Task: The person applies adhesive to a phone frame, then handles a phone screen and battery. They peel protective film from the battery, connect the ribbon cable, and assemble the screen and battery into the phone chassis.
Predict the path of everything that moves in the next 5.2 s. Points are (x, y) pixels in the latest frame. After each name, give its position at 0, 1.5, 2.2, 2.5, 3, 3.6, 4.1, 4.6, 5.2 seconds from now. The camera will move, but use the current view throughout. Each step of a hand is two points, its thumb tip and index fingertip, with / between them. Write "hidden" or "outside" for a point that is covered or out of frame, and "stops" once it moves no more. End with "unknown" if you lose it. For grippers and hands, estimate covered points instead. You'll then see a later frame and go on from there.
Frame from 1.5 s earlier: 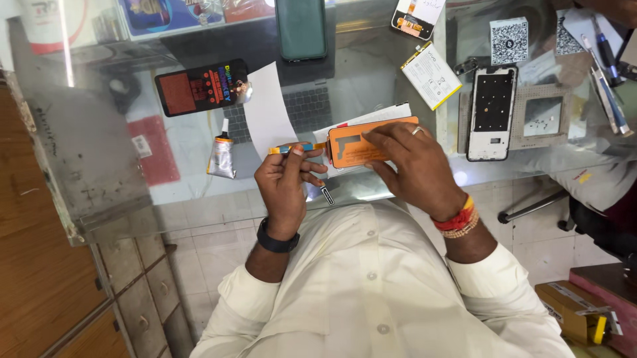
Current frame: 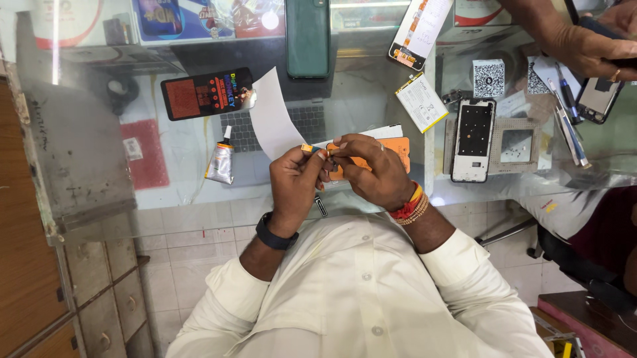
small blue protective film: hidden hidden (319, 147) hidden hidden hidden hidden (336, 202) (336, 202)
left hand: (322, 152)/(327, 160) (324, 154)/(329, 158) (326, 153)/(329, 161) (324, 150)/(328, 159) (318, 148)/(322, 156) (322, 147)/(328, 148) (325, 143)/(333, 145) (328, 144)/(337, 152) (334, 148)/(343, 151)
right hand: (338, 157)/(349, 165) (342, 167)/(347, 167) (340, 163)/(344, 167) (343, 164)/(345, 168) (343, 189)/(353, 191) (346, 164)/(345, 164) (343, 148)/(346, 151) (347, 161)/(355, 168) (352, 160)/(355, 167)

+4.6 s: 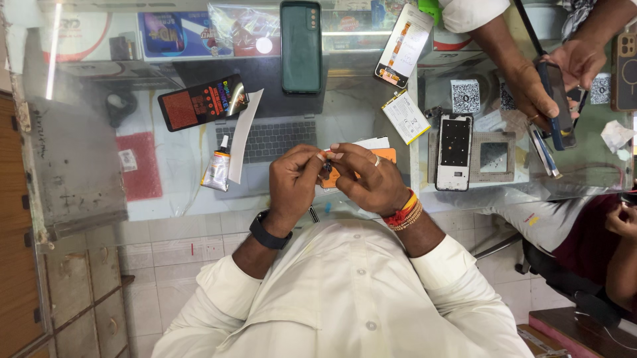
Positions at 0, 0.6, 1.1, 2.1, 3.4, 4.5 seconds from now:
orange-backed phone screen with ribbon cable: (358, 167) (359, 168) (359, 167) (359, 167) (353, 169) (376, 216)
left hand: (320, 153)/(329, 161) (325, 158)/(334, 160) (326, 158)/(333, 162) (306, 153)/(312, 157) (335, 191)/(324, 169) (385, 255)/(400, 189)
right hand: (338, 169)/(346, 176) (343, 169)/(345, 175) (337, 168)/(345, 178) (349, 196)/(354, 193) (380, 183)/(368, 137) (379, 259)/(419, 186)

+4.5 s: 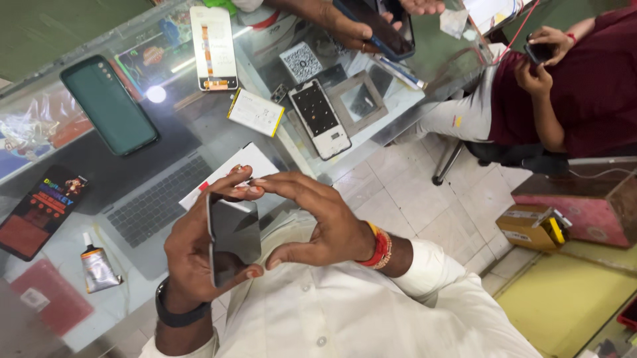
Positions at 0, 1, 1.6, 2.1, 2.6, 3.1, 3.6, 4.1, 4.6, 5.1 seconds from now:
orange-backed phone screen with ribbon cable: (234, 239) (434, 53) (400, 71) (394, 66) (393, 68) (392, 70) (406, 68) (376, 74) (361, 64) (346, 67)
black and silver phone frame: (320, 119) (320, 119) (320, 119) (320, 119) (319, 122) (318, 130) (319, 134) (319, 132) (307, 122) (300, 124)
left hand: (266, 268)/(246, 199) (249, 166)/(250, 126) (253, 142)/(279, 127) (247, 138)/(279, 122) (244, 135)/(287, 125) (289, 138)/(297, 130) (294, 138)/(298, 135) (297, 134)/(298, 132) (286, 123)/(288, 118) (273, 119)/(280, 108)
right hand: (272, 270)/(263, 185) (448, 90)/(396, 69) (421, 92)/(378, 79) (415, 84)/(368, 78) (415, 86)/(364, 83) (412, 88)/(363, 85) (427, 94)/(372, 86) (400, 99)/(345, 92) (386, 95)/(330, 85) (373, 97)/(321, 83)

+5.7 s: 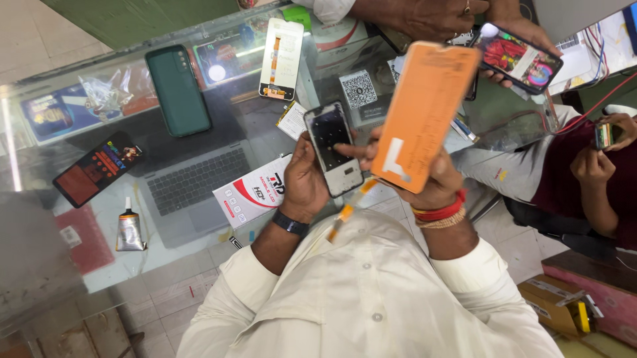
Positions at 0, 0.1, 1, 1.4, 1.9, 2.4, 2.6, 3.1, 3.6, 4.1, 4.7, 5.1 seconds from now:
orange-backed phone screen with ribbon cable: (424, 115) (451, 116) (589, 157) (543, 158) (512, 143) (508, 143) (501, 132) (494, 113) (531, 118) (487, 120) (474, 140) (472, 147)
black and silver phone frame: (333, 149) (329, 146) (271, 148) (282, 160) (284, 164) (287, 164) (286, 161) (269, 157) (252, 162) (239, 181) (249, 191) (248, 191)
left hand: (309, 140)/(324, 124) (303, 143)/(318, 122) (247, 166)/(256, 111) (257, 183)/(264, 117) (265, 189)/(266, 125) (269, 194)/(264, 127) (273, 193)/(266, 126) (256, 185)/(247, 121) (231, 185)/(230, 126) (201, 181)/(229, 159) (204, 172)/(249, 171) (223, 173)/(227, 187)
right hand: (442, 166)/(383, 134) (460, 171)/(399, 132) (525, 216)/(511, 130) (508, 208)/(504, 123) (453, 199)/(456, 123) (461, 193)/(454, 121) (477, 176)/(453, 111) (513, 141)/(458, 100) (511, 164)/(480, 102) (483, 174)/(446, 116) (447, 198)/(424, 135) (440, 206)/(420, 136)

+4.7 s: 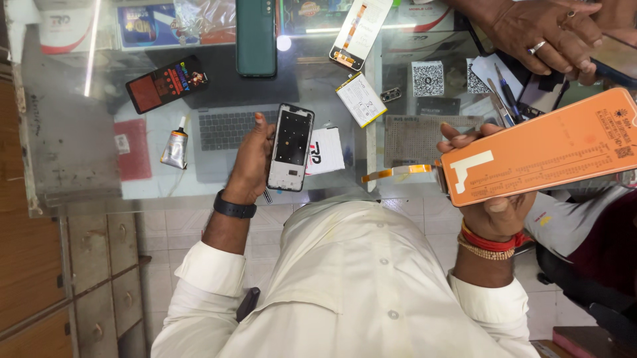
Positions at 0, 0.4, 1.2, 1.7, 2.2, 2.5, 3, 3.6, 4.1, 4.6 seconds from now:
orange-backed phone screen with ribbon cable: (542, 149) (537, 157) (499, 149) (454, 119) (448, 133) (449, 135) (449, 133) stops
left hand: (257, 115)/(295, 129) (273, 122)/(271, 138) (412, 163)/(423, 171) (429, 149)/(440, 135) (428, 160)/(435, 143) (433, 162)/(437, 142) stops
right hand: (492, 202)/(487, 133) (482, 207)/(483, 134) (488, 207)/(439, 147) (485, 187)/(481, 127) (437, 189)/(464, 165) (442, 186)/(465, 166) (442, 185)/(465, 168) (442, 186)/(467, 168) (444, 183)/(475, 163) (443, 181)/(477, 161)

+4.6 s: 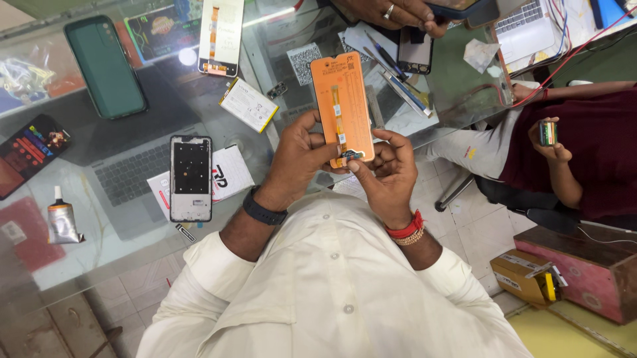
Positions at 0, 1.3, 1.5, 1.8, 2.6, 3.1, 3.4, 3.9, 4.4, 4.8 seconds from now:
orange-backed phone screen with ribbon cable: (342, 108) (342, 109) (341, 109) (342, 110) (339, 116) (340, 111) (339, 111) (349, 127) (335, 125) (292, 162)
left hand: (340, 145)/(339, 121) (338, 141)/(340, 121) (333, 142)/(339, 122) (337, 152)/(338, 125) (341, 160)/(337, 128) (344, 159)/(338, 127) (341, 158)/(335, 124) (343, 170)/(320, 109) (221, 180)/(204, 158) (257, 190)/(245, 161)
right hand: (353, 160)/(376, 130) (353, 159)/(376, 125) (351, 159)/(372, 126) (351, 158)/(361, 135) (353, 155)/(354, 147) (354, 155)/(355, 145) (357, 150)/(354, 139) (374, 148)/(336, 124) (342, 175)/(336, 100) (308, 205)/(303, 129)

